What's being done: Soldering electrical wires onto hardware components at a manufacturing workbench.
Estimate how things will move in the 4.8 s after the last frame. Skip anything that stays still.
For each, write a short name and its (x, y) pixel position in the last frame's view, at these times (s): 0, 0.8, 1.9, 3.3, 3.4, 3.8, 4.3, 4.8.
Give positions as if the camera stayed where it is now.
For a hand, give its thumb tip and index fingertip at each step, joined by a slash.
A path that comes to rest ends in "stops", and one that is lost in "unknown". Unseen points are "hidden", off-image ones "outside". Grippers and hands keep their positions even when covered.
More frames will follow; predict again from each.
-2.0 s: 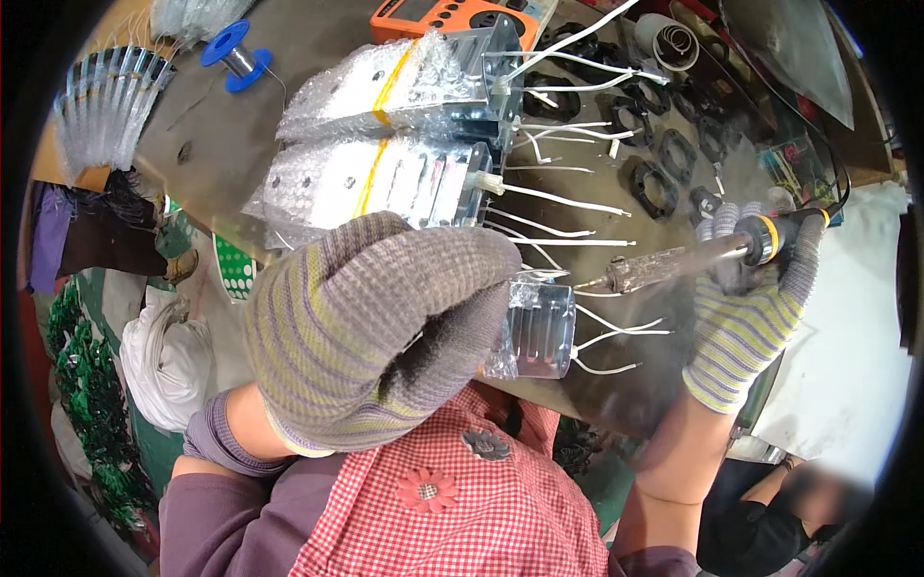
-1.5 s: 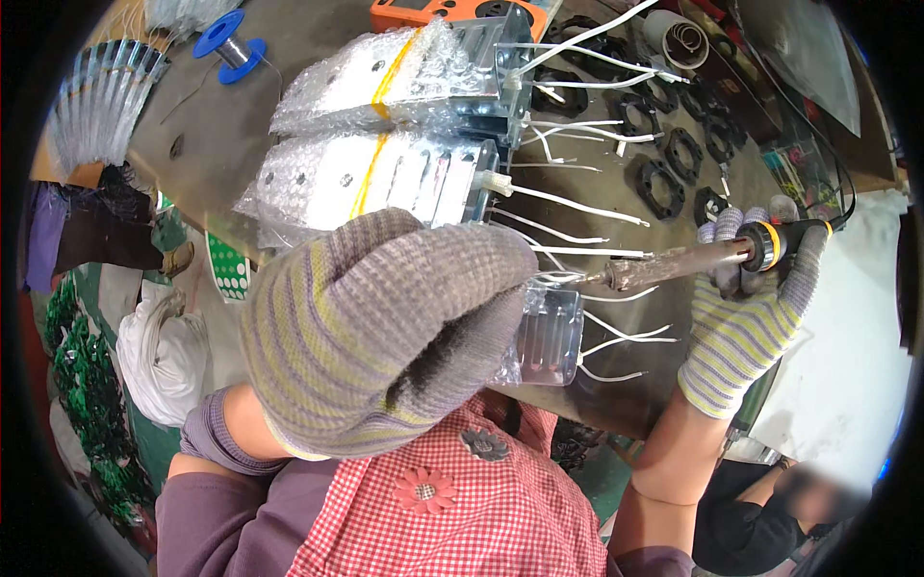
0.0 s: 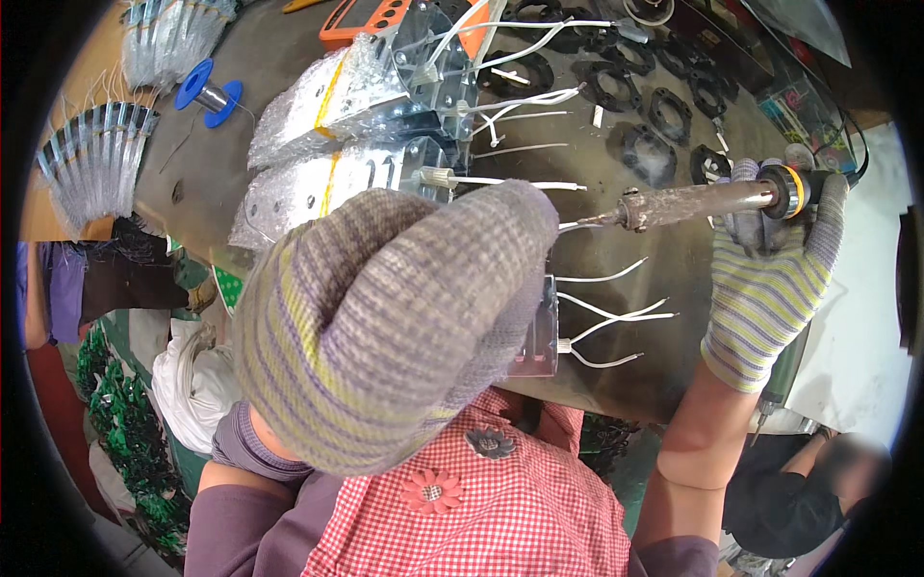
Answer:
soldering iron with black and orange handle: (748, 195) (751, 194) (755, 188) (730, 185) (730, 185) (732, 186) (728, 191) (692, 191)
thin silver strand of solder wire: (564, 226) (568, 224) (562, 190) (525, 196) (524, 194) (529, 207) (466, 320) (496, 272)
left hand: (428, 316)/(457, 287) (461, 297)/(486, 256) (476, 233)/(497, 195) (448, 227)/(453, 183) (451, 227)/(457, 181) (450, 242)/(476, 187) (428, 331)/(427, 307) (468, 292)/(484, 270)
right hand: (834, 184)/(792, 153) (842, 190)/(798, 161) (845, 192)/(802, 149) (819, 192)/(783, 159) (820, 197)/(781, 164) (818, 197)/(777, 162) (812, 175)/(785, 165) (768, 172)/(749, 141)

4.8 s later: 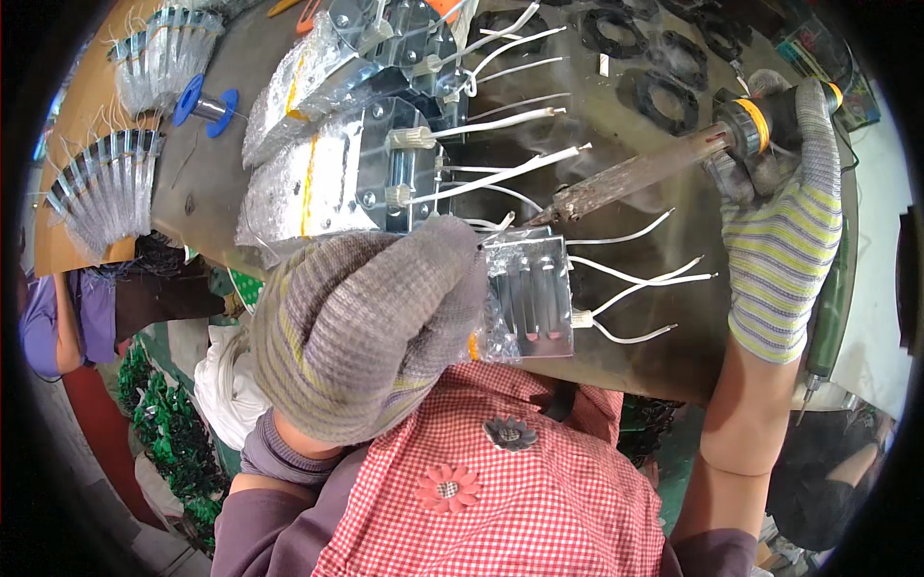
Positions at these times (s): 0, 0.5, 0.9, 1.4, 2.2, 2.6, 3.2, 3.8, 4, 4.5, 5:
soldering iron with black and orange handle: (718, 138) (718, 143) (719, 142) (744, 141) (716, 149) (718, 148) (732, 144) (808, 46) (806, 53) (783, 59) (784, 61)
thin silver strand of solder wire: (491, 238) (498, 243) (507, 234) (455, 274) (540, 232) (537, 231) (477, 68) outside outside outside outside
left hand: (466, 265)/(472, 236) (469, 266)/(475, 239) (476, 271)/(475, 243) (438, 284)/(430, 267) (481, 274)/(485, 251) (483, 275)/(489, 250) (398, 329)/(374, 304) outside outside outside outside
right hand: (796, 110)/(771, 79) (808, 110)/(779, 88) (810, 111)/(772, 83) (829, 109)/(789, 90) (797, 102)/(767, 92) (800, 103)/(771, 93) (817, 103)/(786, 97) unknown

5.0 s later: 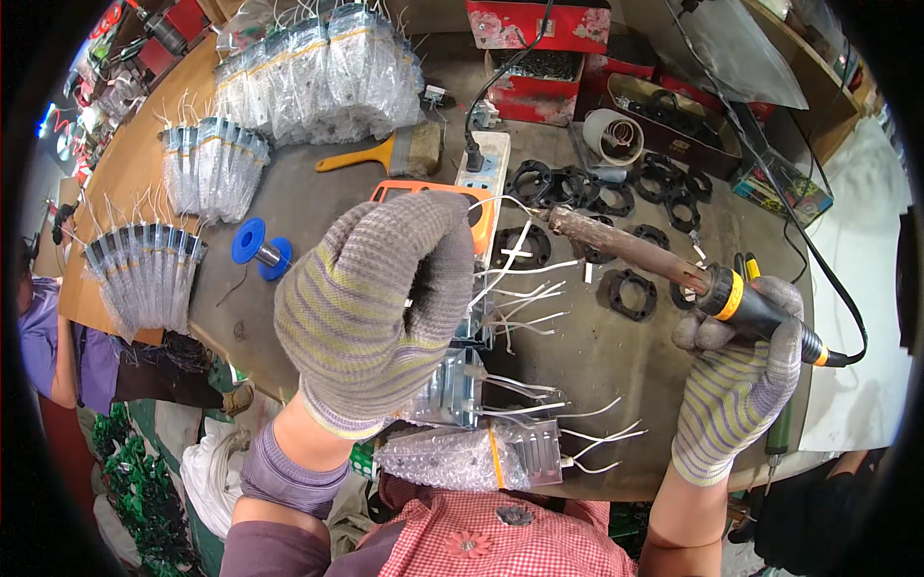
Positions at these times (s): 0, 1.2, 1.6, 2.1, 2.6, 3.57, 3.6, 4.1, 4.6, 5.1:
soldering iron with black and orange handle: (705, 284) (706, 285) (725, 307) (706, 318) (705, 319) (729, 304) (730, 303) (717, 305) (722, 304) (719, 341)
thin silver strand of solder wire: (491, 199) (502, 211) (494, 273) (509, 275) (506, 278) (553, 264) (557, 264) (543, 271) (530, 277) (521, 332)
left hand: (448, 246)/(447, 216) (460, 250)/(462, 226) (446, 310)/(446, 303) (467, 318)/(478, 317) (466, 319)/(477, 320) (484, 295)/(504, 291) (490, 293)/(510, 287) unknown
right hand: (798, 318)/(761, 270) (795, 321)/(761, 275) (813, 336)/(771, 299) (798, 329)/(752, 304) (797, 324)/(753, 299) (809, 323)/(773, 293) (806, 321)/(774, 290) (804, 321)/(759, 293) (803, 316)/(767, 288) (815, 335)/(764, 307)

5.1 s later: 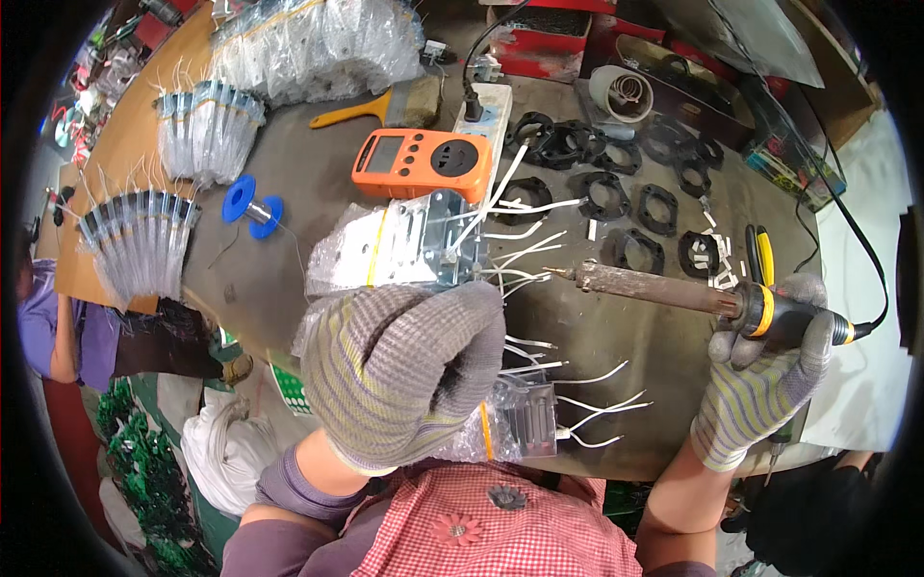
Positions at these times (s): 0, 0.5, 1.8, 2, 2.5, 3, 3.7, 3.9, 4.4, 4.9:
soldering iron with black and orange handle: (738, 306) (739, 303) (757, 339) (723, 341) (716, 345) (760, 204) (654, 118) stops
thin silver strand of solder wire: (517, 281) (536, 283) (480, 378) (449, 341) (473, 309) (438, 307) (453, 317) (459, 319) (461, 305) (462, 309)
left hand: (463, 318)/(478, 306) (477, 319)/(488, 306) (436, 392)/(458, 399) (415, 356)/(429, 346) (417, 338)/(436, 331) (406, 333)/(400, 323) (409, 336)/(410, 328) (430, 339)/(425, 332) (432, 332)/(426, 312) (437, 332)/(431, 317)
right hand: (837, 313)/(782, 277) (838, 309)/(787, 278) (835, 361)/(802, 322) (809, 357)/(769, 329) (809, 365)/(766, 327) (795, 242)/(784, 203) (740, 314)/(750, 293) (736, 345)/(745, 332) (580, 328)/(593, 290) (582, 322)/(595, 296)

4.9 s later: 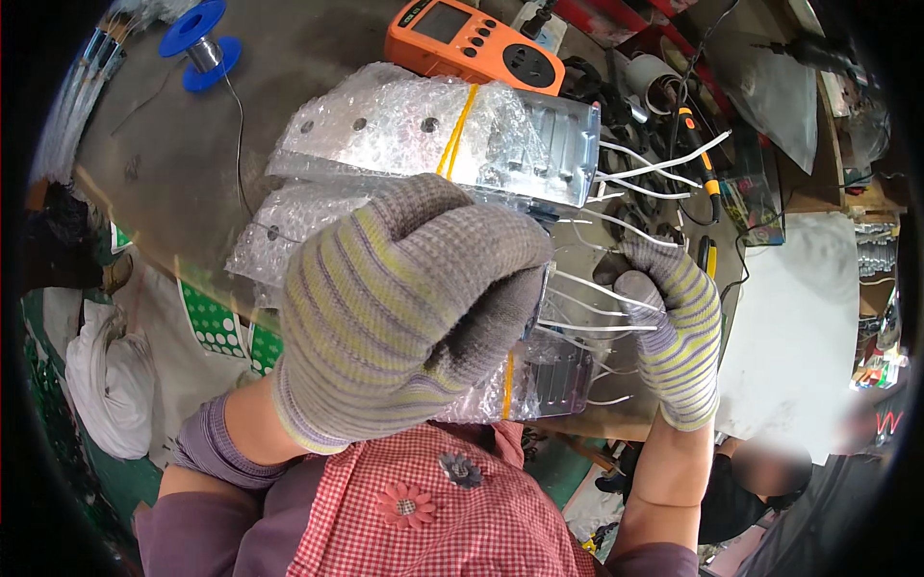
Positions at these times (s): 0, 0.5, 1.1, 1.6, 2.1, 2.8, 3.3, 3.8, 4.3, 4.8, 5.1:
soldering iron with black and orange handle: (690, 123) (690, 123) (684, 121) (749, 291) (723, 307) (716, 305) (708, 305) (707, 280) (716, 242) (694, 262) (690, 264)
thin silver strand of solder wire: (562, 247) (558, 237) (558, 229) (573, 247) (589, 259) (587, 257) (564, 263) (568, 201) outside (623, 143) (626, 150)
left hand: (497, 266)/(521, 248) (497, 272)/(516, 251) (495, 256)/(518, 235) (519, 273)/(548, 250) (489, 308)/(532, 266) (505, 311)/(557, 278) (483, 306)/(522, 259) (506, 197)/(556, 178) outside (622, 122)/(607, 104) (631, 126)/(612, 103)
right hand: (613, 281)/(617, 258) (622, 271)/(626, 252) (685, 171)/(691, 130) (813, 326)/(800, 298) (793, 342)/(776, 316) (793, 337)/(777, 308) (789, 345)/(769, 309) (775, 323)/(752, 298) (759, 302)/(739, 284) (757, 303)/(734, 289) (762, 302)/(727, 290)

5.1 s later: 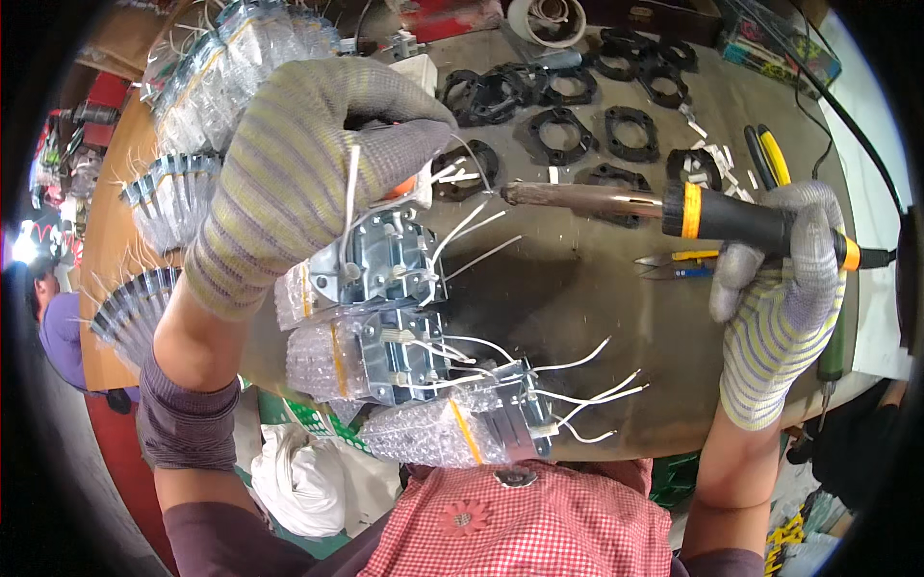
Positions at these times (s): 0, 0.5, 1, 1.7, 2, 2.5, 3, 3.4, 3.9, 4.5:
soldering iron with black and orange handle: (667, 208) (658, 204) (655, 207) (655, 203) (653, 212) (661, 215) (679, 215) (653, 223) (661, 226) (665, 228)
thin silver strand of solder wire: (471, 154) (471, 156) (475, 171) (498, 182) (499, 184) (500, 189) (499, 195) (519, 220) (524, 225) hidden
left hand: (429, 143)/(423, 128) (428, 145)/(424, 132) (439, 154)/(430, 141) (482, 164)/(460, 155) (486, 161)/(467, 156) (478, 167)/(464, 157) (458, 180)/(456, 176) (482, 207)/(484, 197) (500, 203)/(492, 183) (494, 200)/(488, 182)
right hand: (817, 190)/(764, 200) (810, 183)/(760, 191) (806, 187)/(757, 190) (789, 176)/(752, 192) (787, 178)/(753, 196) (792, 188)/(761, 191) (813, 167)/(781, 174) (780, 183)/(752, 185) (790, 173)/(766, 185) (790, 172)/(764, 185)

